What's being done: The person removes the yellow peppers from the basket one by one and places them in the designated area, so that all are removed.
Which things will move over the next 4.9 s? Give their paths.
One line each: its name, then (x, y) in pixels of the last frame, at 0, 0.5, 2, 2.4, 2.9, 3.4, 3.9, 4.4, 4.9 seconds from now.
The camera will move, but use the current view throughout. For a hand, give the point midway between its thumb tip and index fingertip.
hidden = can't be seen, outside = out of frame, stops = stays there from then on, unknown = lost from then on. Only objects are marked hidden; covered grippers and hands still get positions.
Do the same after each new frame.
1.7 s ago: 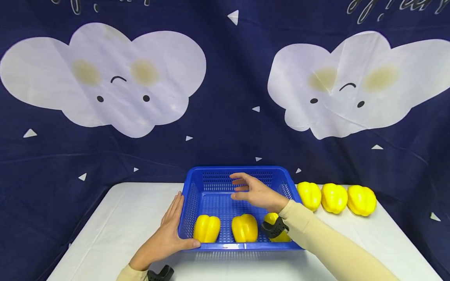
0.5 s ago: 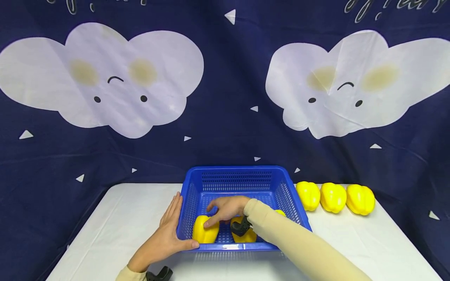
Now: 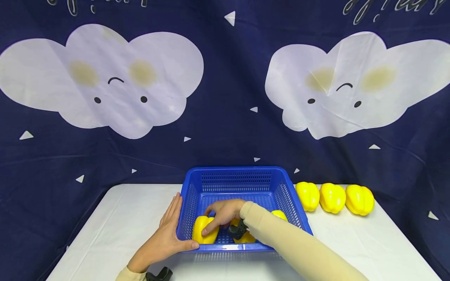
yellow bell pepper: (205, 229) (205, 230) (206, 224) (208, 219) (213, 214) (222, 209) (233, 206) (246, 204) (265, 203)
right hand: (204, 228) (205, 230) (207, 221) (210, 216) (216, 212) (225, 205) (237, 201) (252, 199) (272, 197)

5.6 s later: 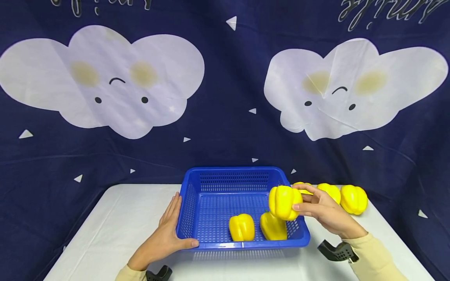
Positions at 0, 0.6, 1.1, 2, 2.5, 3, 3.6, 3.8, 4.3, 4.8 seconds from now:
yellow bell pepper: (285, 203) (303, 201) (312, 204) (319, 209) (318, 216) (317, 220) (314, 223) stops
right hand: (293, 198) (312, 199) (321, 199) (327, 203) (325, 210) (322, 213) (319, 216) (319, 217) (320, 219) (323, 221)

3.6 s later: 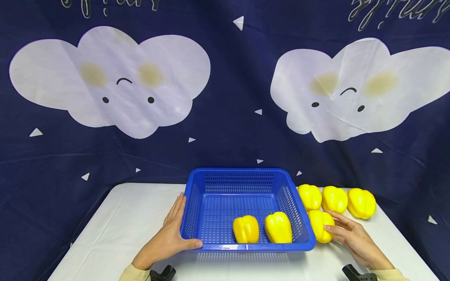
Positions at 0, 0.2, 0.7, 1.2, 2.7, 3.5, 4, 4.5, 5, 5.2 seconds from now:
right hand: (326, 220) (325, 221) (326, 222) (329, 224) (303, 194) (266, 189) (253, 195) (246, 205) (243, 213) (244, 219)

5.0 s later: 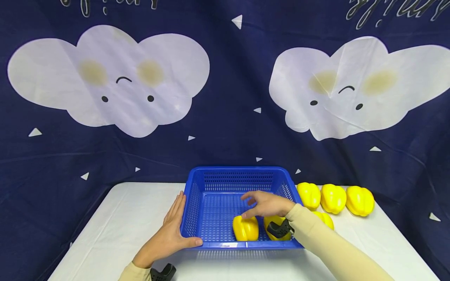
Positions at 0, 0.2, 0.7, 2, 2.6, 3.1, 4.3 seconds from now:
yellow bell pepper: (245, 228) (245, 228) (246, 227) (244, 213) (252, 208) (262, 206) (297, 212)
right hand: (242, 210) (242, 215) (243, 223) (244, 208) (255, 203) (265, 200) (304, 204)

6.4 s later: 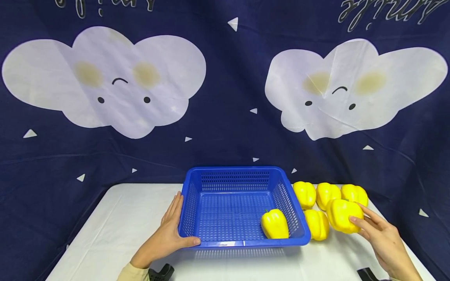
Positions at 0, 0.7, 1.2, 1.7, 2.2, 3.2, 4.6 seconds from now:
yellow bell pepper: (345, 215) (346, 218) (343, 224) (341, 227) (341, 227) stops
right hand: (358, 211) (358, 214) (354, 217) (351, 219) (349, 219) (360, 212) (307, 188)

